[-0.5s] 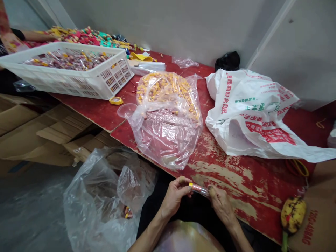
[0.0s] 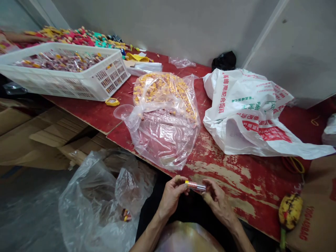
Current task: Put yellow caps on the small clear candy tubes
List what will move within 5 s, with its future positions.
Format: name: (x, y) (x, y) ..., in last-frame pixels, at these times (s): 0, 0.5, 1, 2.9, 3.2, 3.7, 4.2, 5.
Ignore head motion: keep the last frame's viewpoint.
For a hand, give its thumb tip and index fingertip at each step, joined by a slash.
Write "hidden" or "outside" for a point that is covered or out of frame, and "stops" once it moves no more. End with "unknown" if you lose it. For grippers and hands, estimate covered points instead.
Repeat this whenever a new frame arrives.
clear tube with yellow cap: (195, 185) (194, 185) (198, 187) (218, 165) stops
yellow cap with pink insert: hidden hidden hidden hidden (177, 134) (199, 163) (205, 173) (202, 178)
small clear tube: hidden hidden hidden hidden (232, 145) (219, 174) (213, 177) (208, 182)
left hand: (189, 185)/(188, 182) (190, 183)/(188, 180) (198, 185)/(195, 182) unknown
right hand: (204, 191)/(202, 184) (202, 190)/(200, 191) (202, 191)/(199, 188) (228, 137)/(228, 136) (229, 144)/(229, 139) (220, 177)/(220, 171) (213, 180)/(213, 173) (209, 184)/(207, 183)

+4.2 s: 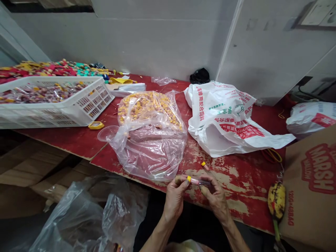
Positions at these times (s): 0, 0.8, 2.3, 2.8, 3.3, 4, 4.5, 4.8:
yellow cap with pink insert: (192, 180) (191, 186) hidden hidden (183, 194) (187, 193) stops
small clear tube: (201, 183) (198, 189) hidden hidden (193, 194) (194, 194) stops
left hand: (190, 181)/(187, 180) (189, 188)/(187, 183) unknown
right hand: (201, 186)/(200, 179) (199, 191)/(197, 190) unknown

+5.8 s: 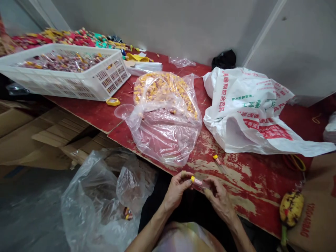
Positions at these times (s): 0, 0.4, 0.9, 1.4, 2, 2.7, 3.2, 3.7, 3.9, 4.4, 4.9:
right hand: (205, 187)/(204, 183) (205, 185)/(203, 186) (208, 182)/(208, 192) (208, 184)/(204, 190) (208, 184)/(206, 182) (209, 182)/(205, 184) (206, 185)/(205, 180) (209, 183)/(206, 185) (207, 184)/(205, 180) (206, 184)/(204, 185) (207, 185)/(203, 191)

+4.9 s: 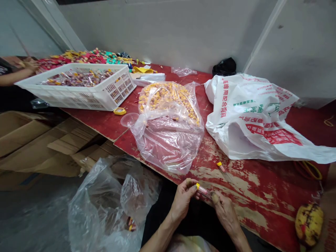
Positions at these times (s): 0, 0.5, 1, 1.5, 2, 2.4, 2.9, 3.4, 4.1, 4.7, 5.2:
right hand: (211, 194)/(207, 200) (208, 194)/(206, 192) (208, 196)/(208, 189) (211, 193)/(208, 194) (212, 194)/(210, 196) (211, 194)/(210, 198) (210, 193)/(207, 197) (208, 195)/(206, 194) (209, 195)/(207, 203) stops

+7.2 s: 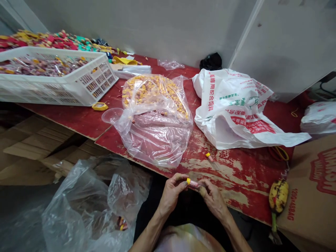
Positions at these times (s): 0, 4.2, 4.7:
yellow cap with pink insert: (191, 182) (202, 189) (195, 183)
left hand: (189, 182)/(188, 178) (200, 191)/(200, 185) (193, 182)/(192, 178)

